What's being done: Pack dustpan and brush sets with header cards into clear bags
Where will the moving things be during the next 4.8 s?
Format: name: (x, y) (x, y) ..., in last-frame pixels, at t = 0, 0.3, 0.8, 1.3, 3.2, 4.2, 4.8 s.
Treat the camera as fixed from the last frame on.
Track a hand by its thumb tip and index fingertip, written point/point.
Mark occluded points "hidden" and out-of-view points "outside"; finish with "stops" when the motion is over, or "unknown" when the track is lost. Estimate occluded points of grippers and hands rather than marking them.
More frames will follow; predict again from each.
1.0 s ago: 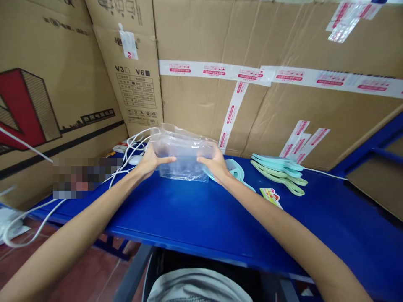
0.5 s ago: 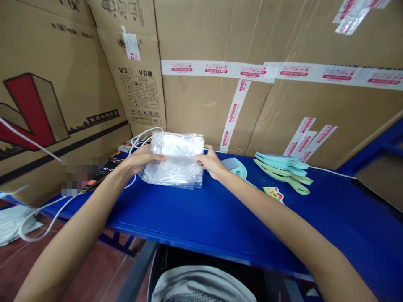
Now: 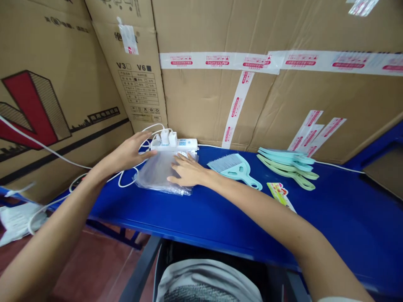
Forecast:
light blue hand brushes: (232, 168) (232, 168) (222, 168) (252, 137) hidden (237, 148) (233, 146)
light blue dustpan: (236, 171) (236, 171) (225, 171) (253, 143) hidden (237, 154) (232, 152)
light blue dustpan: (283, 155) (283, 155) (283, 155) hidden hidden (235, 160) (230, 156)
light blue dustpan: (283, 160) (283, 160) (283, 160) hidden hidden (235, 166) (228, 161)
light green hand brushes: (285, 166) (285, 166) (285, 166) hidden hidden (235, 171) (228, 165)
light green dustpan: (285, 169) (285, 169) (285, 169) hidden hidden (234, 175) (228, 168)
light green dustpan: (286, 174) (286, 174) (286, 174) hidden hidden (234, 180) (228, 172)
left hand: (164, 155)/(163, 137) (167, 185)/(172, 166) (164, 190)/(172, 156) (223, 189)/(231, 180) (217, 184)/(218, 186) (220, 182)/(242, 166) (212, 179)/(229, 174)
right hand: (168, 178)/(171, 165) (167, 185)/(171, 162) (211, 169)/(211, 164) (265, 151)/(261, 145) unknown

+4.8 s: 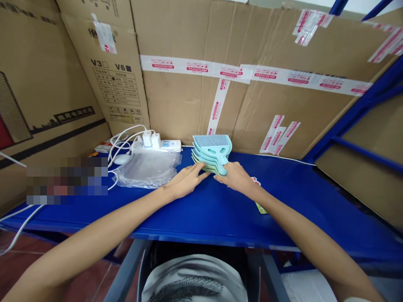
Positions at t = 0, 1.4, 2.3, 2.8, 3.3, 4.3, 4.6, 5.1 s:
yellow-green header card: (259, 201) (262, 198) (288, 199) stops
light blue hand brushes: (213, 146) (210, 148) (213, 149) (223, 147) (222, 150) (215, 138) (216, 140) (220, 134)
light blue dustpan: (213, 151) (210, 152) (212, 153) (222, 153) (221, 155) (220, 145) (220, 147) (225, 140)
light blue dustpan: (211, 155) (219, 157) stops
light blue dustpan: (210, 159) (217, 163) stops
light green hand brushes: (210, 164) (223, 169) stops
light green dustpan: (209, 166) (219, 173) stops
light green dustpan: (209, 169) (223, 172) stops
left hand: (196, 177)/(211, 172) (198, 181)/(206, 182) (206, 153)/(212, 149) (217, 150)/(223, 149) (222, 154)/(230, 153) (225, 151)/(224, 142) (226, 150)/(225, 144) (227, 148)/(226, 140)
right hand: (216, 176)/(220, 175) (243, 188)/(247, 176) (219, 163)/(216, 150) (237, 162)/(238, 162) (238, 163)/(239, 159) (241, 154)/(237, 147) (239, 155)/(240, 148) (245, 147)/(248, 149)

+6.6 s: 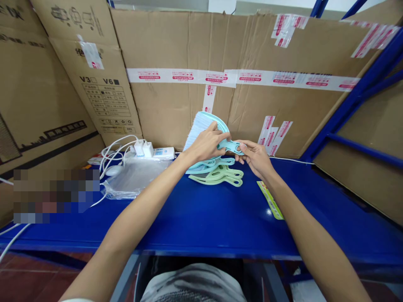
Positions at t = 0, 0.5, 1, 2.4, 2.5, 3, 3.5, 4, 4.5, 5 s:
light blue hand brushes: (207, 133) (208, 133) (199, 139) (203, 162) (204, 163) (197, 162) (198, 163) (200, 163) (192, 149) (199, 162)
light blue dustpan: (213, 136) (217, 135) (207, 149) (250, 166) (250, 166) (250, 172) stops
light blue dustpan: (205, 164) (205, 164) (205, 164) (205, 164) (205, 164) (205, 164) (205, 164) (202, 171) (228, 148) (249, 166)
left hand: (224, 149)/(229, 142) (230, 153)/(227, 138) (221, 153)/(215, 143) (216, 165)/(213, 160) (216, 166)/(213, 160) (211, 169)/(210, 164) (214, 167)/(214, 162) (217, 164)/(216, 158) (196, 127)/(200, 126) (228, 163)/(231, 162)
right hand: (238, 145)/(233, 144) (238, 149)/(232, 140) (224, 161)/(218, 151) (267, 165)/(265, 164) (268, 164)/(266, 163) (241, 154)/(235, 155) (214, 172)/(212, 163) (211, 165)/(216, 163) (257, 141)/(262, 140) (271, 166)/(275, 163)

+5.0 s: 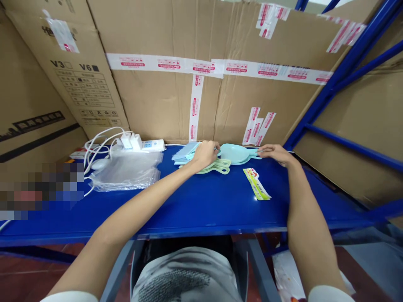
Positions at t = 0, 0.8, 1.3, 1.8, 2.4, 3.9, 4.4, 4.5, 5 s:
light blue hand brushes: (189, 152) (186, 151) (184, 145) (181, 144) (177, 141) (187, 127) (185, 151) (182, 150) (181, 150)
light blue dustpan: (192, 159) (192, 159) (194, 154) (232, 148) (233, 151) (229, 152) stops
light green hand brushes: (211, 166) (211, 166) (211, 166) (211, 166) (211, 166) (211, 154) (232, 132) (227, 135) (213, 141)
light green dustpan: (207, 169) (207, 169) (207, 169) (207, 169) (207, 169) (212, 158) (230, 134) (226, 137) (216, 142)
light green dustpan: (207, 171) (207, 171) (207, 171) (207, 171) (207, 171) (212, 163) (231, 138) (227, 139) (216, 145)
left hand: (217, 151)/(220, 151) (213, 150)/(215, 147) (190, 122)/(192, 122) (185, 116)/(185, 114) (180, 113)/(179, 108) (188, 120)/(189, 111) (188, 163)/(193, 161) (185, 163)/(189, 163) (184, 167)/(185, 169)
right hand: (256, 154)/(260, 151) (239, 142)/(238, 141) (213, 151)/(215, 152) (253, 148)/(256, 147) (255, 157)/(257, 153) (231, 152)/(235, 148) (246, 134)/(253, 135) (242, 136)/(248, 138) (232, 142)/(238, 144)

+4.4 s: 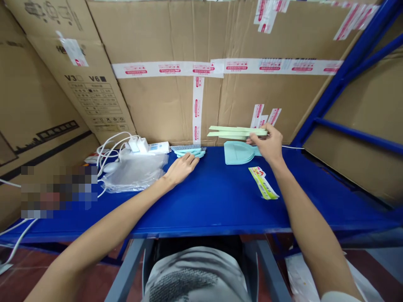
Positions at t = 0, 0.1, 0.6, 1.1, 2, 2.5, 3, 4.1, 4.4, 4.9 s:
light blue hand brushes: (188, 152) (186, 151) (185, 151) (181, 150) (179, 155) (179, 155) (179, 155) (179, 156) stops
light green hand brushes: (231, 131) (227, 134) (217, 140) (212, 138) (207, 157) (209, 149) (199, 159) (196, 141) (177, 147) (178, 150)
light green dustpan: (231, 133) (228, 136) (219, 142) (216, 142) (211, 162) (215, 156) (223, 150) (223, 150) (223, 150) (217, 150)
light green dustpan: (232, 137) (229, 139) (218, 145) (212, 147) (209, 168) (210, 167) (209, 168) (202, 171) stops
left hand: (192, 164)/(197, 162) (189, 164)/(193, 164) (188, 168)/(189, 170) (184, 167)/(188, 166) (204, 173)/(207, 172) (203, 171)/(207, 173) (198, 170)/(200, 173) (171, 177)/(173, 162) (181, 168)/(178, 153) (187, 166)/(182, 155)
right hand: (249, 132)/(256, 133) (245, 135)/(252, 136) (235, 141)/(241, 142) (228, 148)/(237, 154) (215, 169)/(214, 165) (215, 160)/(216, 160) (211, 169)/(213, 172) (203, 151)/(206, 148) (182, 152)/(185, 150) (210, 157)/(217, 156)

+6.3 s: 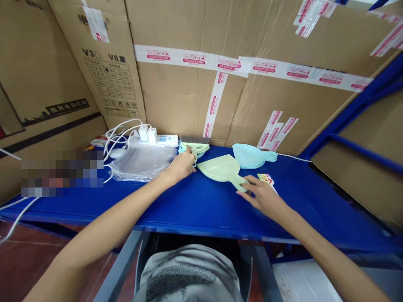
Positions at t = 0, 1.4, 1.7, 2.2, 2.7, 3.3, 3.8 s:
light blue dustpan: (249, 159) hidden (236, 160) stops
light blue dustpan: (249, 156) hidden (236, 157) stops
light blue dustpan: (248, 154) hidden (236, 155) stops
light green hand brushes: (195, 147) (212, 155) (203, 149) (204, 152) (195, 149) (202, 149) (205, 149)
light green dustpan: (220, 167) hidden (235, 146) stops
light green dustpan: (220, 170) hidden (235, 150) stops
left hand: (192, 170)/(192, 166) (206, 173)/(203, 175) (198, 168)/(196, 167) (199, 165)/(198, 168) (204, 162)/(201, 164) (195, 158)/(196, 152) (189, 164)/(195, 163)

